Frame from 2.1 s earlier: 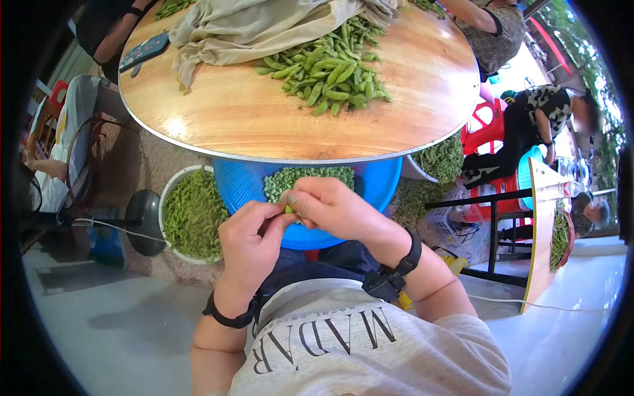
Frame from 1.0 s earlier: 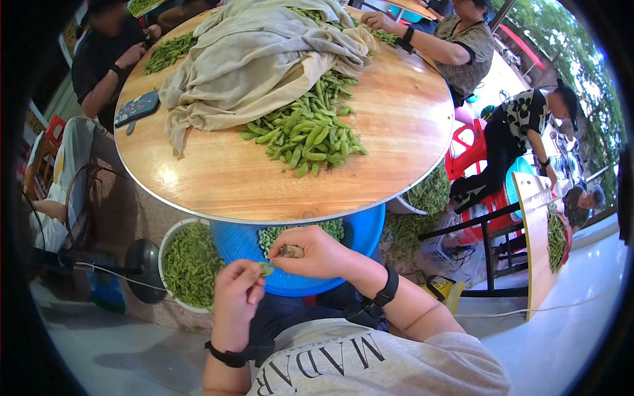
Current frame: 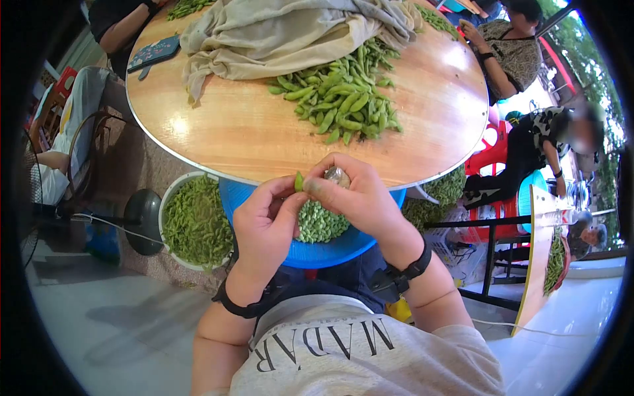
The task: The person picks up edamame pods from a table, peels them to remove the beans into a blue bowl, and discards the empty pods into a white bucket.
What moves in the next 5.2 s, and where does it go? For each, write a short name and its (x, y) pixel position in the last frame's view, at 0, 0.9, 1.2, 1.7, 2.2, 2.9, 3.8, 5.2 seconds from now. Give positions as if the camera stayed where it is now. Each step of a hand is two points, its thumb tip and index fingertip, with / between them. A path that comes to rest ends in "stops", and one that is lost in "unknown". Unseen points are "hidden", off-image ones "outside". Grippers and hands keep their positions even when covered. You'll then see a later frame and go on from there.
green edamame pod: (299, 182) (307, 219) (296, 225) (292, 243) (283, 237) hidden hidden hidden
green edamame pod: hidden hidden hidden hidden hidden (354, 125) (325, 208) (299, 229)
left hand: (300, 197)/(298, 177) (302, 227)/(300, 218) (284, 216)/(290, 223) (284, 232)/(290, 241) (274, 236)/(277, 237) (304, 175)/(306, 151) (321, 219)/(318, 211) (287, 222)/(295, 225)
right hand: (311, 180)/(311, 182) (311, 204)/(309, 224) (301, 218)/(311, 231) (297, 249)/(302, 235) (292, 238)/(292, 227) (377, 135)/(373, 122) (337, 192)/(333, 217) (314, 219)/(311, 234)

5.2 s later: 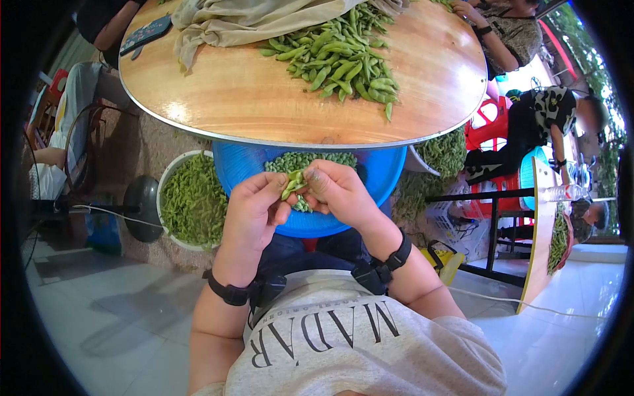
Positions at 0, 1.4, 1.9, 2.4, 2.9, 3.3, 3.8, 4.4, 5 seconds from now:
green edamame pod: (388, 111) (388, 111) (388, 111) (344, 151) (299, 187) (294, 197) (299, 193) (295, 190) (293, 194)
left hand: (281, 177)/(289, 181) (285, 178)/(282, 168) (182, 198)/(183, 186) (325, 166)/(329, 151) (297, 196)/(298, 181) (293, 204)/(292, 193) (299, 197)/(299, 194) (292, 190)/(297, 192) (287, 189)/(294, 191)
right hand: (308, 172)/(306, 190) (297, 185)/(302, 182) (347, 165)/(352, 157) (358, 155)/(358, 150) (317, 168)/(307, 194) (293, 184)/(300, 203) (300, 179)/(305, 198) (301, 178)/(303, 191) (296, 184)/(307, 194)

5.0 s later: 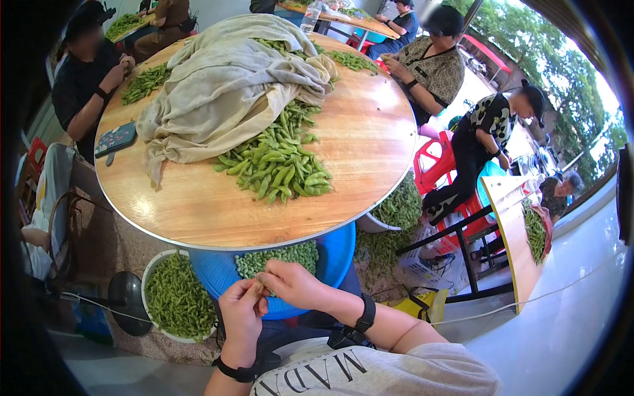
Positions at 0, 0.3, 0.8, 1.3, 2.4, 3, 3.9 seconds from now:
green edamame pod: (261, 285) (258, 289) (260, 275) (261, 268) hidden hidden hidden
green edamame pod: hidden hidden hidden hidden (264, 256) (261, 274) (262, 270)
left hand: (255, 282)/(261, 282) (252, 284)/(257, 284) (254, 276)/(252, 266) (264, 276)/(257, 259) (266, 269)/(263, 260) (261, 282)/(256, 278) (265, 281)/(259, 272)
right hand: (260, 277)/(272, 283) (266, 284)/(274, 279) (278, 278)/(276, 271) (274, 269)/(273, 263) (287, 232)/(278, 251) (262, 263)/(269, 279) (267, 268)/(269, 270)

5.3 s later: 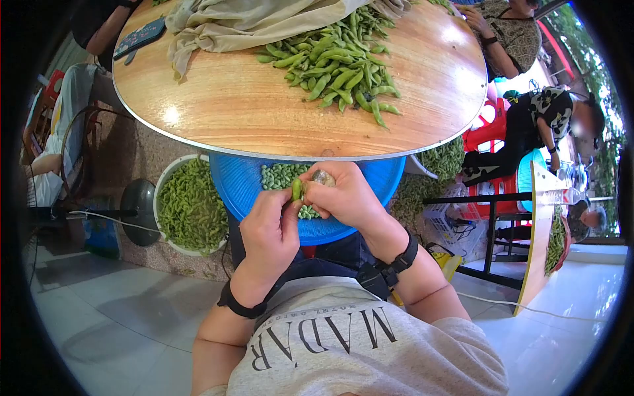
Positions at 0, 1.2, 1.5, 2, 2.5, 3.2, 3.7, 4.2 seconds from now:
green edamame pod: (296, 189) (319, 208) (314, 197) (314, 196) (305, 195) (302, 203) (301, 215) (295, 200)
left hand: (294, 201)/(292, 194) (311, 213)/(314, 210) (308, 207)/(310, 206) (310, 200)/(312, 199) (301, 191)/(297, 195) (303, 195)/(300, 196) (299, 200)/(298, 200) (292, 201)/(294, 209)
right hand: (304, 188)/(300, 187) (326, 203)/(324, 203) (323, 192)/(323, 179) (321, 192)/(316, 194) (314, 192)/(313, 194) (312, 199)/(320, 202) (308, 211)/(312, 214) (305, 204)/(301, 196)

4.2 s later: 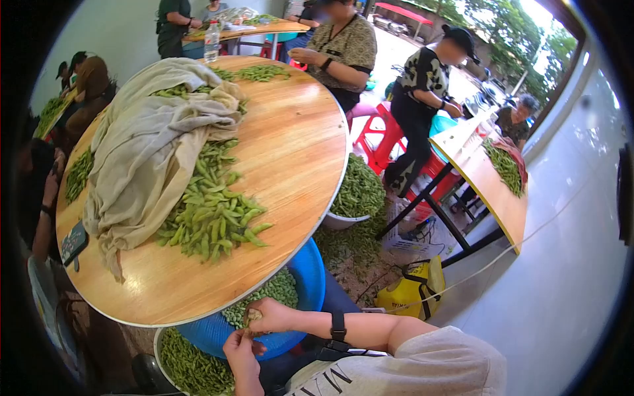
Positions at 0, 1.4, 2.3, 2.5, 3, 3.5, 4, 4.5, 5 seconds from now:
green edamame pod: (255, 239) (255, 239) (236, 314) (241, 322) (242, 328) stops
left hand: (245, 329)/(251, 334) (233, 337)/(233, 334) (235, 328)/(231, 318) (240, 339)/(235, 331) (236, 345)/(229, 338) (234, 344)/(227, 338) (228, 334)/(234, 333) (238, 332)/(244, 329) (241, 329)/(240, 332)
right hand: (253, 327)/(248, 323) (246, 330)/(244, 330) (255, 319)/(248, 314) (241, 317)/(240, 325) (227, 328)/(243, 340) (228, 328)/(240, 339) (237, 331)/(241, 332) (246, 326)/(240, 319) (245, 326)/(241, 319)

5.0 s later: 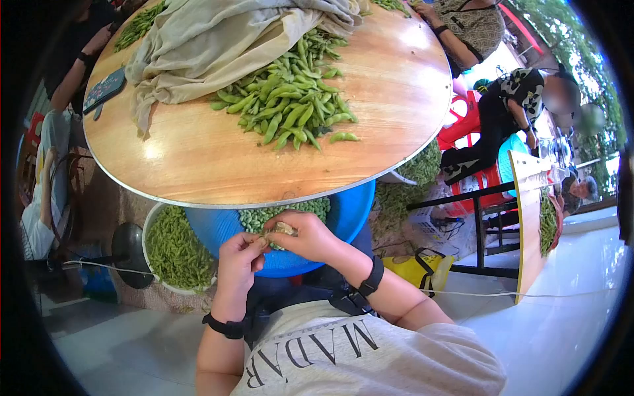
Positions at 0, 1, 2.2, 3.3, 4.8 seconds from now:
green edamame pod: (344, 137) (343, 137) (260, 249) (270, 246) hidden
green edamame pod: hidden hidden (327, 131) (327, 131) (339, 116)
left hand: (263, 238)/(260, 242) (214, 226)/(208, 216) (258, 265)/(254, 247) (259, 247)/(265, 253) (180, 257)/(174, 249)
right hand: (272, 238)/(270, 227) (353, 145)/(359, 134) (258, 238)/(267, 260) (272, 245)/(276, 233) (354, 123)/(355, 113)

